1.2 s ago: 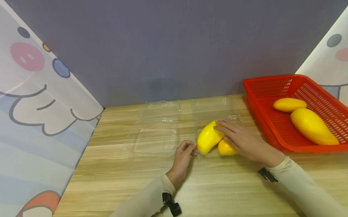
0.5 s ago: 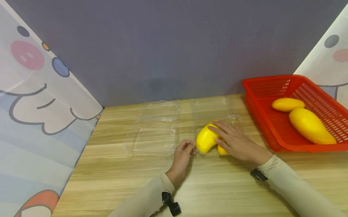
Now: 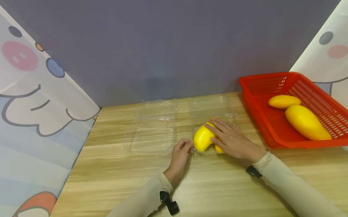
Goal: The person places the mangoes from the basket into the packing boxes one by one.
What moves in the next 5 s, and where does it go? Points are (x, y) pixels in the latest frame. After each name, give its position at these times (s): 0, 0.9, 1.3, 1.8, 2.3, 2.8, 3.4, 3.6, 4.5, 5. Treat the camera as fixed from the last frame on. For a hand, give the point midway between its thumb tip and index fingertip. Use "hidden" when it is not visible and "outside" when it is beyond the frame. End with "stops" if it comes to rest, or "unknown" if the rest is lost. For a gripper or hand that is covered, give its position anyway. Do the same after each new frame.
large yellow mango: (205, 137) (208, 135) (208, 135) (207, 136) (205, 144) (204, 147) (204, 152) stops
small orange-yellow mango: (220, 148) (220, 148) (220, 148) (226, 145) (226, 155) (226, 158) stops
clear plastic clamshell box: (213, 124) (213, 124) (213, 124) (214, 125) (214, 132) (213, 135) (212, 136) (212, 136) (211, 133) (212, 137)
left hand: (193, 145) (193, 146) (192, 146) (192, 147) (188, 156) (186, 157) (184, 163) (183, 161) (184, 134) (178, 127)
right hand: (210, 134) (241, 121) (246, 123) (245, 133) (246, 141) (243, 140) (233, 123) (233, 122) (236, 119) (238, 115)

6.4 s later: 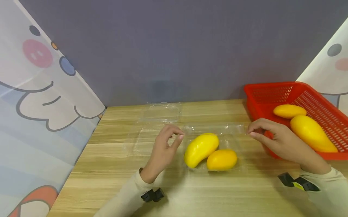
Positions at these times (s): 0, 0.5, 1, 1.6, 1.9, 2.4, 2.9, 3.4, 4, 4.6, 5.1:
large yellow mango: (201, 149) (202, 143) (202, 142) (202, 142) (202, 142) (202, 142) (202, 136) (203, 134) stops
small orange-yellow mango: (222, 160) (223, 151) (223, 150) (223, 150) (223, 150) (223, 150) (222, 143) stops
clear plastic clamshell box: (214, 147) (214, 140) (212, 142) (212, 141) (212, 141) (212, 141) (211, 134) (212, 132) stops
left hand: (184, 138) (187, 157) (187, 163) (196, 176) (202, 187) (192, 164) (193, 156) (193, 153) (192, 151) (192, 153) (191, 150)
right hand: (254, 138) (251, 154) (247, 161) (248, 160) (247, 160) (244, 154) (242, 150) (243, 148) (246, 150) stops

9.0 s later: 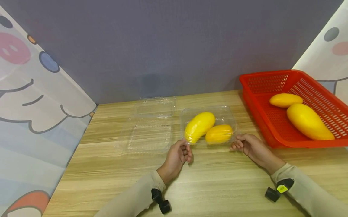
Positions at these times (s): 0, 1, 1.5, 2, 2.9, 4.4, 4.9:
large yellow mango: (199, 127) (199, 128) (199, 128) (199, 128) (200, 127) (204, 106) (204, 101)
small orange-yellow mango: (219, 134) (219, 135) (219, 135) (219, 135) (219, 135) (218, 114) (217, 109)
clear plastic clamshell box: (209, 125) (209, 126) (208, 126) (209, 127) (208, 126) (210, 106) (209, 101)
left hand: (187, 147) (188, 148) (188, 148) (195, 159) (202, 141) (205, 115) (203, 109)
right hand: (243, 144) (245, 138) (229, 138) (227, 138) (226, 139) (225, 112) (224, 106)

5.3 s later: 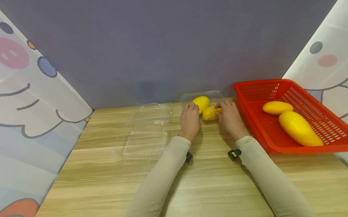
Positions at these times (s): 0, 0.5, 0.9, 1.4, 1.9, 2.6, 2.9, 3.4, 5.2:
left hand: (198, 114) (198, 113) (198, 112) (200, 112) (201, 112) (150, 116) (123, 121) (118, 123) (121, 139)
right hand: (218, 110) (219, 112) (219, 113) (219, 114) (219, 114) (220, 115) (220, 115) (235, 115) unknown

